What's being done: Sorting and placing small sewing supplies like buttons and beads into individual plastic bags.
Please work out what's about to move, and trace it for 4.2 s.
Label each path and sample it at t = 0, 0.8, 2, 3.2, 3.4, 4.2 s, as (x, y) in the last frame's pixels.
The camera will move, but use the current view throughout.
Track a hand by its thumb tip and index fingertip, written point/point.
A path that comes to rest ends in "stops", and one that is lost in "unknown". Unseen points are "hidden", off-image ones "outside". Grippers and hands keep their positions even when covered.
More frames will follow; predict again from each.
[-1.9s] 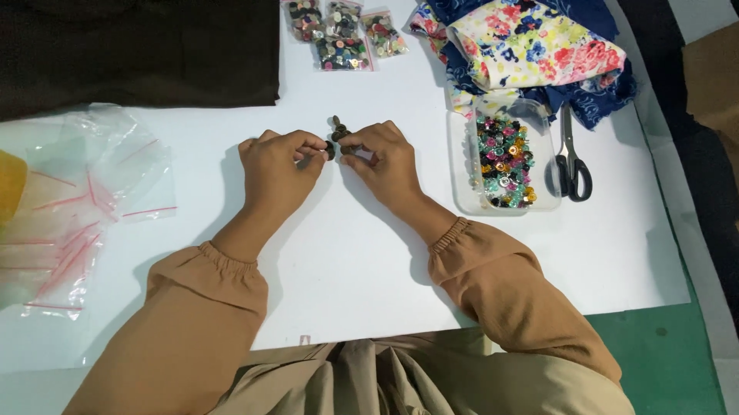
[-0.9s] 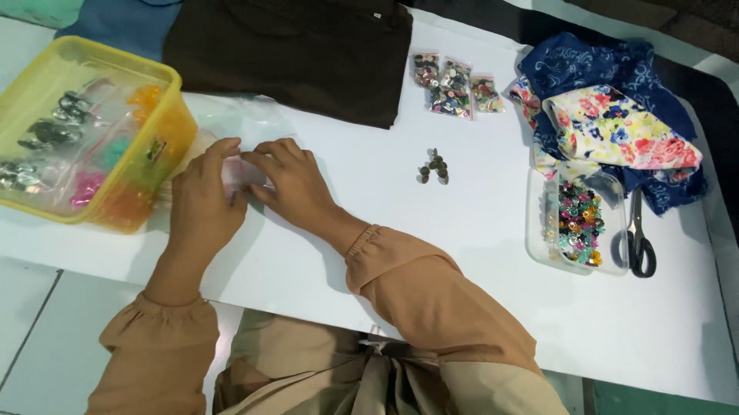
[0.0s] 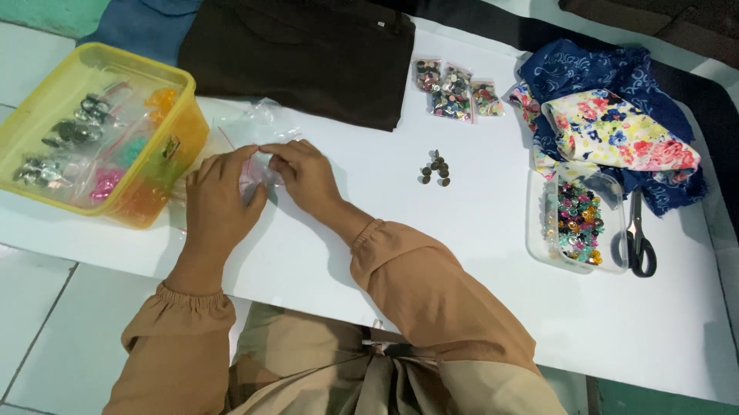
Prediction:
small clear zip bag with red seal: (256, 173) (283, 155) (417, 163) (407, 160) (398, 150) (401, 155)
left hand: (259, 186)/(253, 152) (294, 154)/(279, 154) (423, 172)/(427, 151) (423, 171)/(431, 124) (414, 155)/(407, 102) (417, 162)/(411, 112)
right hand: (275, 162)/(261, 147) (325, 124)/(321, 94) (424, 163)/(419, 154) (422, 166)/(418, 153) (445, 155)/(439, 145) (433, 177)/(433, 172)

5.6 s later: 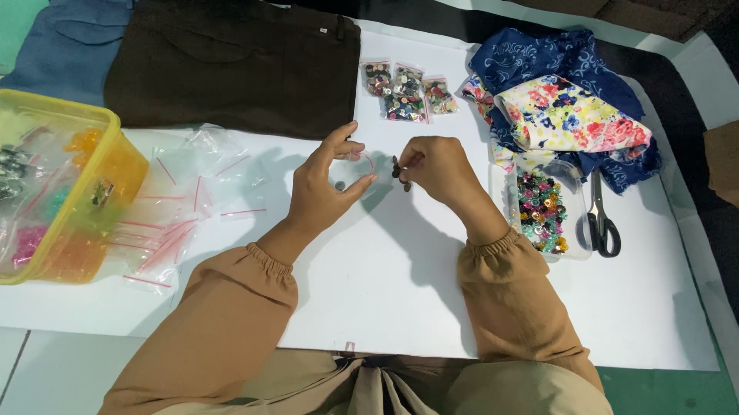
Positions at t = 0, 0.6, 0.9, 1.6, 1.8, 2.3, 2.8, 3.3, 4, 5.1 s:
right hand: (407, 174)/(402, 164) (409, 185)/(403, 176) (407, 174)/(400, 168) (380, 157)/(377, 144) (407, 163)/(400, 149) (408, 169)/(406, 152) (405, 151)/(403, 133) (373, 152)/(376, 123) (400, 166)/(391, 160) (351, 178)/(360, 169)

